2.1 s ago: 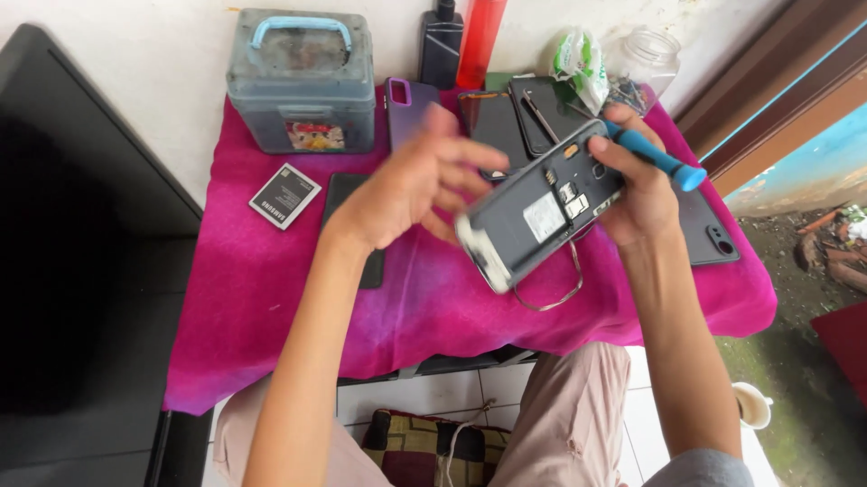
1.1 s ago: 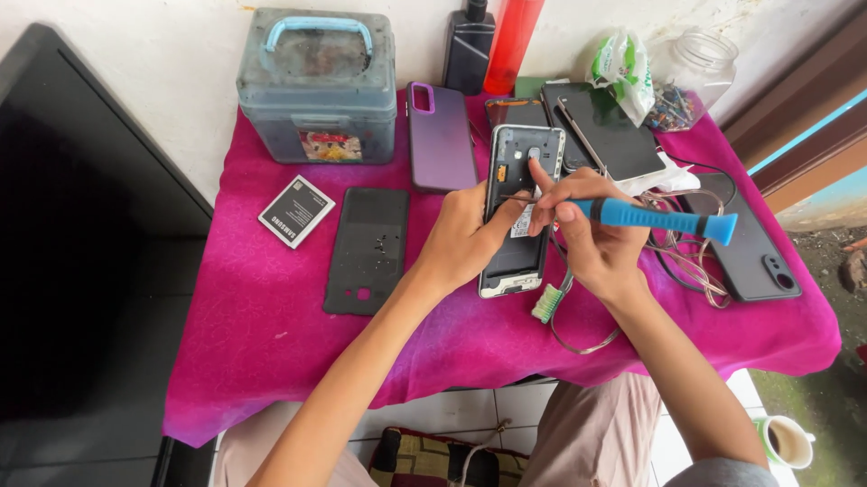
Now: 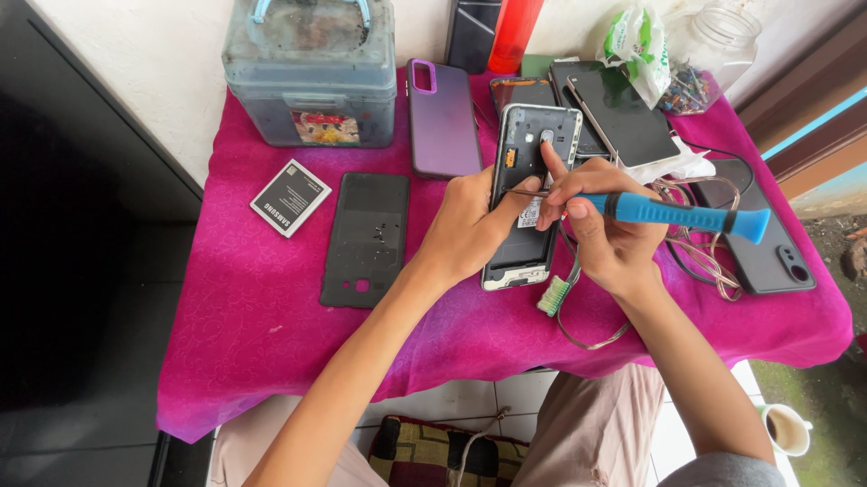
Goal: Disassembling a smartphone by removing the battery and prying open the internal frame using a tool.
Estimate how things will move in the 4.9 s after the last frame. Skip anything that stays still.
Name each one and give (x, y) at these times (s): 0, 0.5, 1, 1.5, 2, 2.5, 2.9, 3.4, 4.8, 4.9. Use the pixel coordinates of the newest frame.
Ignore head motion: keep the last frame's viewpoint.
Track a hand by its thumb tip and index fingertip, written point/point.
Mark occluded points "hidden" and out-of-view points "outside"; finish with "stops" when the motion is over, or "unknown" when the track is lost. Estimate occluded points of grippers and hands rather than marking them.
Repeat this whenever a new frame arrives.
blue precision screwdriver: (642, 210) (642, 213) (642, 218) (634, 227) (645, 183) (644, 184) (639, 157) (643, 161) (642, 233) (641, 233)
left hand: (539, 166)/(512, 209) (543, 172)/(514, 214) (543, 169)/(515, 211) (543, 167)/(513, 210) (535, 182)/(525, 205) (539, 186)/(533, 200) (534, 185)/(546, 182) (535, 185)/(549, 181) (537, 180)/(555, 190) (537, 183)/(555, 189)
right hand: (568, 196)/(547, 199) (564, 201)/(545, 199) (568, 203)/(547, 198) (551, 205)/(539, 190) (592, 198)/(595, 185) (591, 194)/(605, 173) (600, 158)/(619, 129) (602, 160)/(623, 152) (605, 226)/(632, 215) (600, 221)/(630, 218)

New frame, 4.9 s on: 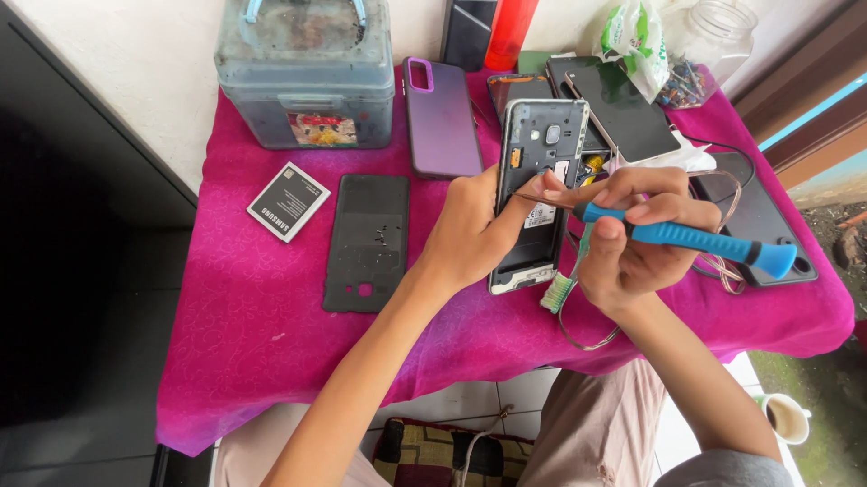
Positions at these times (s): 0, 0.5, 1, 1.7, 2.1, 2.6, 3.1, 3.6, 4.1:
opened smartphone with silver frame: (538, 196) (533, 189) (531, 186) (525, 156) (521, 152) (523, 160) (495, 146) stops
blue precision screwdriver: (653, 229) (647, 228) (646, 226) (632, 238) (636, 219) (624, 268) (595, 230) (588, 224) (598, 236)
left hand: (544, 180)/(559, 185) (537, 180)/(551, 175) (536, 176)/(543, 172) (528, 171)/(531, 155) (522, 177)/(520, 135) (525, 186)/(515, 136) (502, 171)/(483, 124) (499, 170)/(475, 125) (502, 178)/(483, 132)
right hand: (611, 217)/(640, 213) (609, 216)/(641, 212) (590, 211)/(622, 206) (638, 291)/(557, 216) (750, 187)/(548, 185) (588, 245)/(535, 284) (568, 243)/(600, 233) (560, 239)/(603, 234) (565, 254)/(605, 249)

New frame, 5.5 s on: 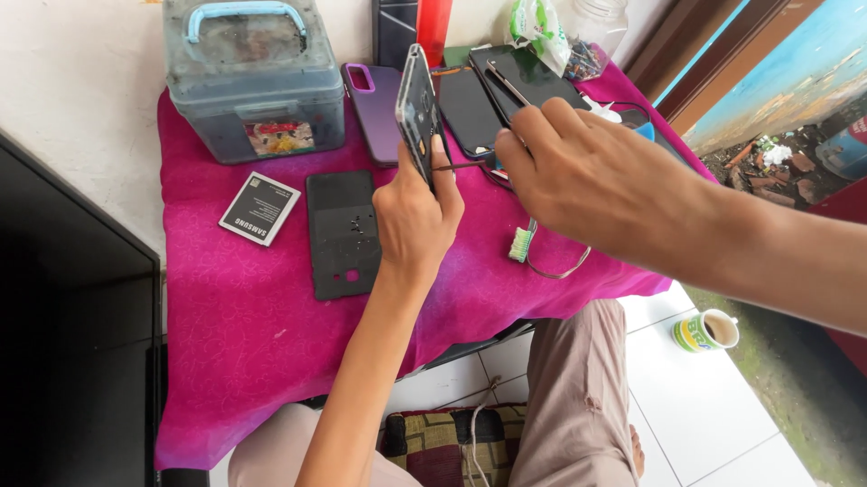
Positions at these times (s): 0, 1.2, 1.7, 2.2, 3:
opened smartphone with silver frame: (421, 129) (428, 130) (425, 130) (429, 130) (444, 130)
blue precision screwdriver: (545, 149) (535, 197) (527, 189) (554, 167) (554, 179)
left hand: (437, 149)/(427, 146) (443, 156)/(433, 150) (440, 156)/(425, 137) (443, 157)/(432, 149) (457, 156)/(447, 153)
right hand: (538, 146)/(526, 156) (527, 210)/(552, 215) (500, 201)/(566, 201) (553, 159)/(508, 115) (570, 176)/(547, 181)

